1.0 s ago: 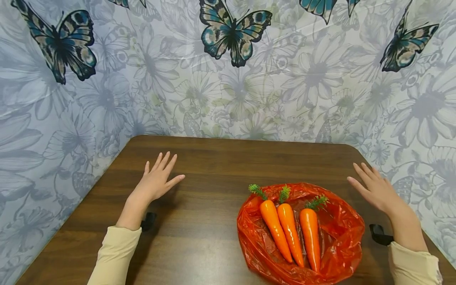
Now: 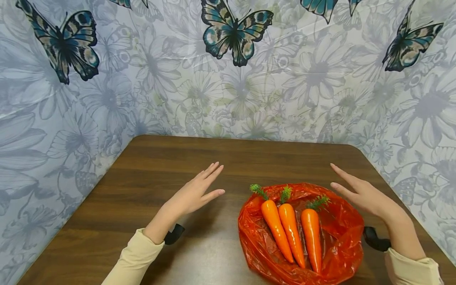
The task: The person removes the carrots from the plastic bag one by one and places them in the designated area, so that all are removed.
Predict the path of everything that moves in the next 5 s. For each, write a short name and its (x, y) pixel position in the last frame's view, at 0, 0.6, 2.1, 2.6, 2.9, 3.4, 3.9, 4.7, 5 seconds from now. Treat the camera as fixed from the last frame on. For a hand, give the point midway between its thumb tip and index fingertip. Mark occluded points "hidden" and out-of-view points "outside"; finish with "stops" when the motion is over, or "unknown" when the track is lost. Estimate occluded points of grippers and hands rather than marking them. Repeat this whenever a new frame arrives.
orange carrot with green top: (312, 233) (312, 233) (307, 224) (305, 223) (305, 222) (303, 220) (303, 218) (309, 186) (312, 160)
left hand: (222, 180) (242, 198) (249, 211) (246, 211) stops
right hand: (334, 176) (321, 192) (301, 208) (297, 208) (295, 207) (295, 205) (296, 203) (307, 170) (311, 144)

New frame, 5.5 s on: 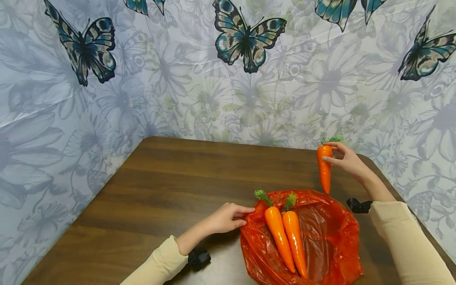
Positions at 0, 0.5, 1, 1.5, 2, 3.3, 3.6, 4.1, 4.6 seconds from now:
orange carrot with green top: (325, 165) (327, 178) stops
right hand: (326, 151) (326, 169) (323, 173) (325, 173) (325, 172) (330, 166) (328, 162) (320, 168) (309, 190)

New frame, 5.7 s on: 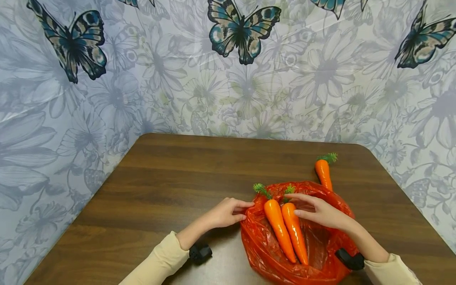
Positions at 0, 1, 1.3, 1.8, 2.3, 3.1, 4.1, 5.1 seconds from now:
orange carrot with green top: (294, 227) (294, 227) (293, 226) (294, 226) (294, 225) (300, 221) (322, 193) (344, 172)
right hand: (291, 205) (285, 211) (286, 210) (287, 209) (288, 209) (296, 204) (322, 175) (346, 158)

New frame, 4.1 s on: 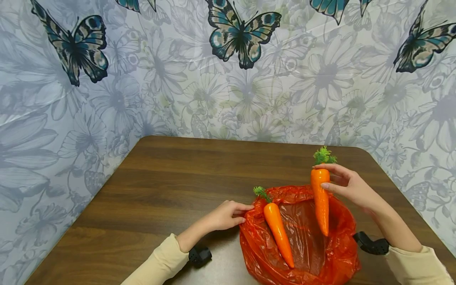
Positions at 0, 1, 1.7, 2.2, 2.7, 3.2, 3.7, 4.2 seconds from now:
orange carrot with green top: (321, 195) (344, 174) (343, 179) (340, 180) (337, 179) stops
right hand: (321, 177) (345, 161) (344, 167) (341, 170) (338, 170) (338, 169) (341, 170) (346, 169)

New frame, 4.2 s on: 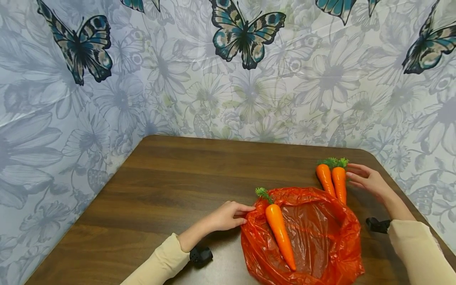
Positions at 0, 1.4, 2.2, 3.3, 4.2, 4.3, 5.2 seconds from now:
right hand: (350, 171) (310, 185) (283, 204) (274, 211) (272, 214) (273, 213) (275, 207)

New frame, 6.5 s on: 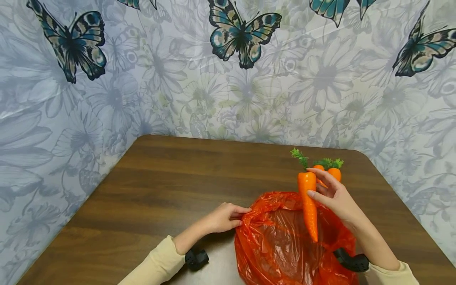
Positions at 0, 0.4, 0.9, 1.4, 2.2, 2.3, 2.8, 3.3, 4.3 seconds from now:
orange carrot with green top: (309, 200) (326, 191) (347, 175) (355, 173) (353, 177) (352, 178) (350, 184) (347, 184) hidden
right hand: (310, 181) (329, 173) (348, 160) (359, 160) (357, 165) (355, 166) (352, 172) (350, 172) unknown

